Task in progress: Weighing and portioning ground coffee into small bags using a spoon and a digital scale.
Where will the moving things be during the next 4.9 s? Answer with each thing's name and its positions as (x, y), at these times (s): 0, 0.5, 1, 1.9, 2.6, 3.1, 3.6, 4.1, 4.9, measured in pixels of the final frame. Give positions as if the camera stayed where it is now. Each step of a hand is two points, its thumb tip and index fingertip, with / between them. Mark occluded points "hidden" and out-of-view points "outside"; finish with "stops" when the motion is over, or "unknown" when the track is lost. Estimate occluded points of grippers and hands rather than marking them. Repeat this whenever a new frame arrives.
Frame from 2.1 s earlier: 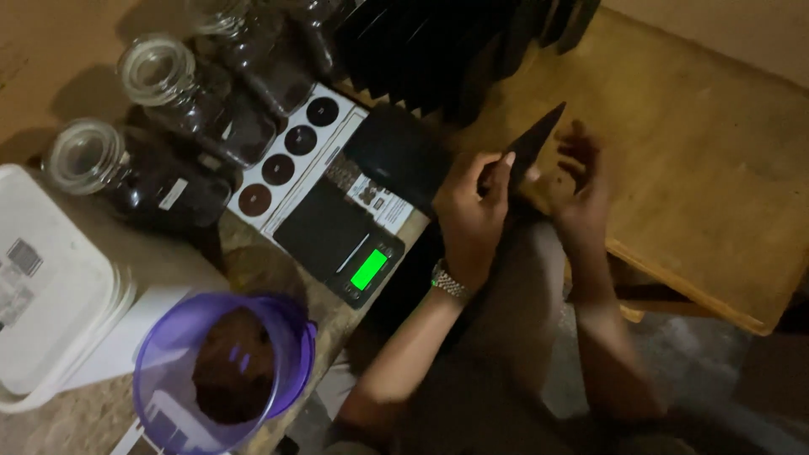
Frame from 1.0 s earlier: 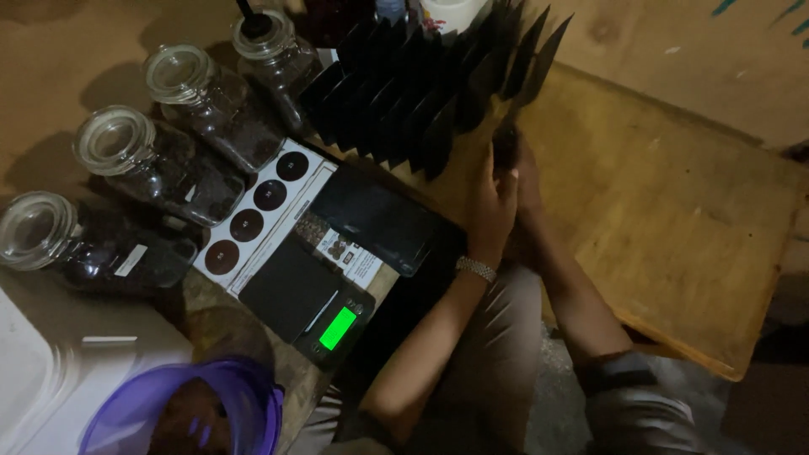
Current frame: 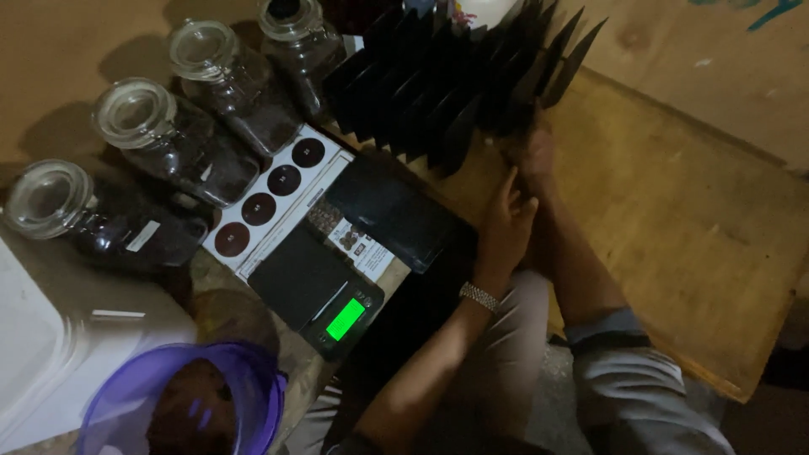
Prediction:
black coffee pouch: (389, 211) (389, 211) (379, 209) (346, 242) (326, 256) (338, 257) (346, 254) (345, 268) (304, 278)
left hand: (534, 199)/(514, 169) (511, 212)/(495, 177) (353, 253)/(333, 229) (352, 278)/(359, 274) (357, 293)/(347, 280) (367, 300)/(352, 290) (361, 296)/(306, 280) (351, 308)/(339, 286) (313, 293)/(306, 277)
right hand: (509, 144)/(536, 95) (509, 159)/(528, 142) (389, 251)/(421, 182) (361, 309)/(416, 219) (380, 274)/(376, 259) (388, 281)/(384, 268) (391, 280)/(391, 284) (361, 300)/(357, 293) (348, 302)/(340, 299)

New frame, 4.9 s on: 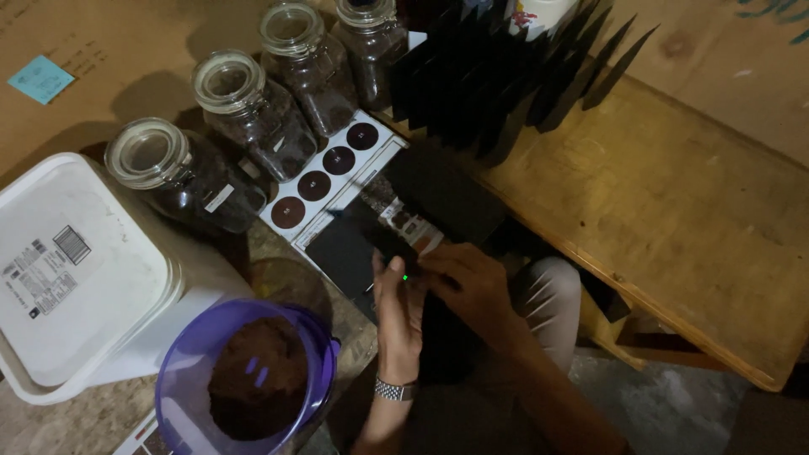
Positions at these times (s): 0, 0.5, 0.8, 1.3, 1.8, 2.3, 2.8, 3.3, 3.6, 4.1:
black coffee pouch: (383, 240) (400, 252) (421, 244) (467, 233) (469, 237) (460, 248) (464, 258) (445, 255) (373, 222) (119, 429)
left hand: (397, 252)/(376, 244) (402, 264)/(369, 259) (362, 257)/(350, 240) (408, 264)/(410, 253) (413, 274)/(408, 257) (405, 285)/(402, 275) (406, 285)/(405, 286) (381, 296)/(373, 283) (361, 327)/(351, 270) (180, 435)/(172, 372)
right hand: (424, 264)/(420, 260) (416, 278)/(421, 275) (482, 234)/(489, 234) (507, 208)/(506, 220) (508, 207)/(504, 221) (496, 217)/(494, 233) (512, 238)/(524, 248) (507, 240)/(524, 258) (433, 277)/(454, 265) outside/(215, 412)

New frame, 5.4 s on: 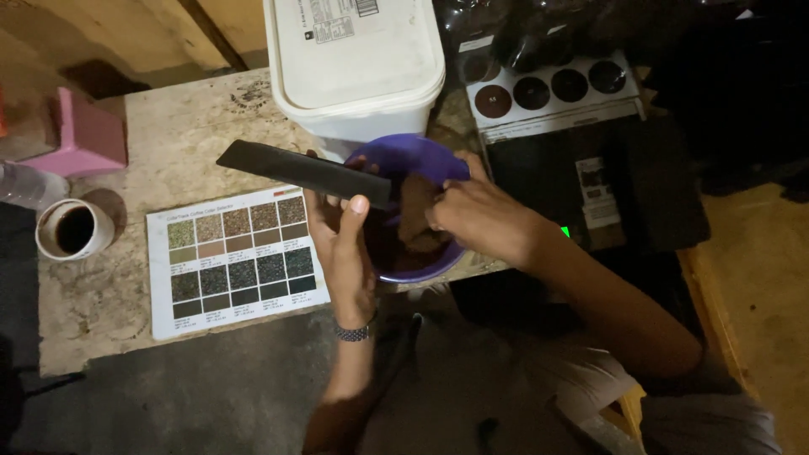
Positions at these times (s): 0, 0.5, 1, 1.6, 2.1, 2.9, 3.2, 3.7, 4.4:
black coffee pouch: (310, 174) (296, 178) (314, 185) (343, 193) (328, 205) (290, 206) (289, 204) (321, 187) (347, 194)
metal spoon: hidden (441, 210) (464, 194) (439, 187) (409, 188) (422, 217) (425, 224) (470, 194) (427, 192)
left hand: (368, 193)/(315, 157) (353, 190)/(304, 168) (355, 180)/(320, 163) (376, 195)/(348, 177) (348, 202)/(329, 191) (311, 203)/(302, 188) (313, 203)/(299, 189) (361, 176)/(323, 167) (385, 189)/(348, 175)
right hand: (441, 234)/(441, 231) (451, 208)/(457, 212) (475, 189)/(470, 186) (442, 182)/(438, 175) (414, 194)/(430, 186) (440, 235)/(427, 230) (441, 222)/(435, 224) (492, 192)/(495, 186) (416, 200)/(419, 189)

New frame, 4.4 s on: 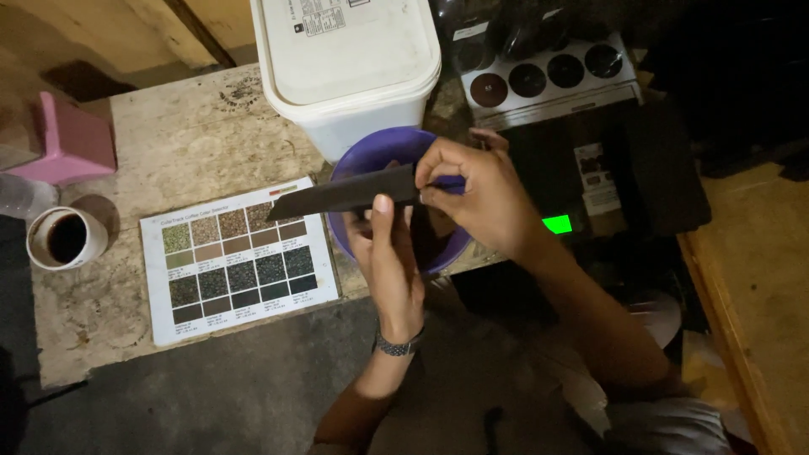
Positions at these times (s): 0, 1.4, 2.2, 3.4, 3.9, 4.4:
black coffee pouch: (345, 193) (282, 201) (342, 196) (292, 202) (296, 200) (331, 196)
metal spoon: (427, 188) (425, 217) (456, 178) hidden (441, 208) (466, 183)
left hand: (385, 188)/(345, 174) (321, 203)/(297, 187) (383, 195)/(340, 180) (319, 199)/(293, 185) (329, 202)/(302, 184) (369, 190)/(340, 179)
right hand: (416, 197)/(419, 185) (435, 211)/(432, 217) (475, 180)/(473, 170) (437, 220)/(430, 211) (452, 213)/(454, 207) (487, 188)/(486, 178)

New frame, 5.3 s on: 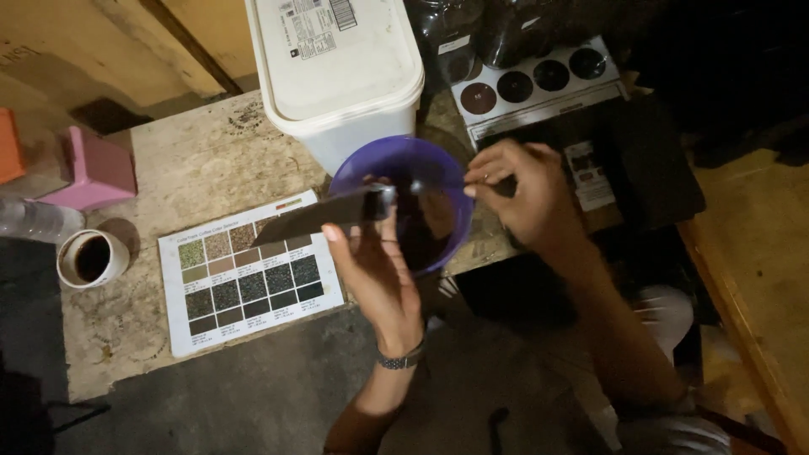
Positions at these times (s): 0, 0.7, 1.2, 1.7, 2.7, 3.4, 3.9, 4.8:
black coffee pouch: (322, 215) (409, 193) (411, 172) (436, 153) (539, 149) stops
left hand: (324, 225)/(342, 197) (356, 201)/(419, 205) (400, 208)/(312, 195) (394, 205)/(334, 171) (406, 191)/(366, 166) (410, 193)/(369, 162) (411, 194)/(371, 160) (419, 188)/(382, 158)
right hand: (465, 189)/(470, 169) (444, 190)/(443, 181) (455, 152)/(457, 143) (486, 132)/(490, 124) (611, 123)/(614, 115) (629, 154)/(662, 140) (610, 166)/(654, 156) (606, 169)/(653, 160)

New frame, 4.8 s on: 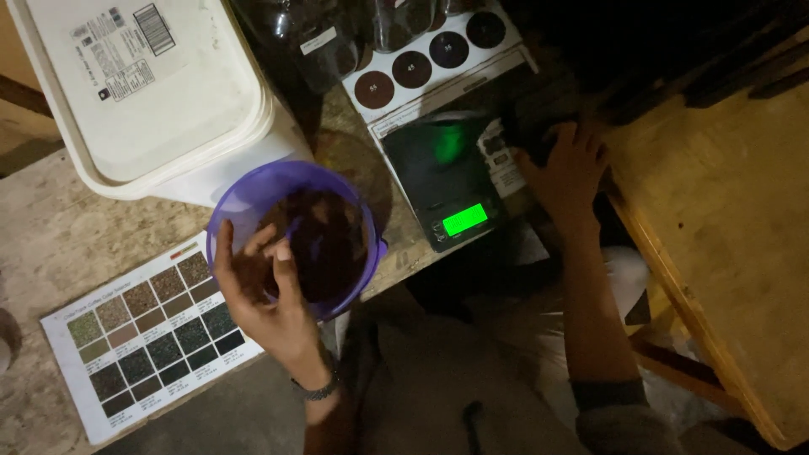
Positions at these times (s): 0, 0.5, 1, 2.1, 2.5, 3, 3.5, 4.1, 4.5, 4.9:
black coffee pouch: (436, 152) (436, 152) (436, 152) (432, 150) (355, 183) (231, 229) (168, 273) (171, 268) (189, 261) (193, 261)
metal spoon: hidden hidden hidden hidden hidden hidden hidden (317, 240) (333, 214) (337, 213)
left hand: (282, 243)/(224, 221) (280, 243)/(224, 223) (279, 247)/(228, 223) (291, 252)/(262, 223) (255, 246)/(374, 195) (142, 292)/(188, 225) (105, 330)/(132, 264) (117, 314)/(146, 255) (162, 284)/(164, 259) (175, 276)/(160, 259)
right hand: (515, 151)/(560, 134) (517, 152)/(554, 136) (526, 144)/(551, 140) (490, 122)/(495, 120) (397, 173)/(413, 166) (295, 217)/(286, 191) (319, 220)/(321, 223) (318, 234)/(334, 234) (345, 206)/(357, 202) (349, 207)/(360, 199)

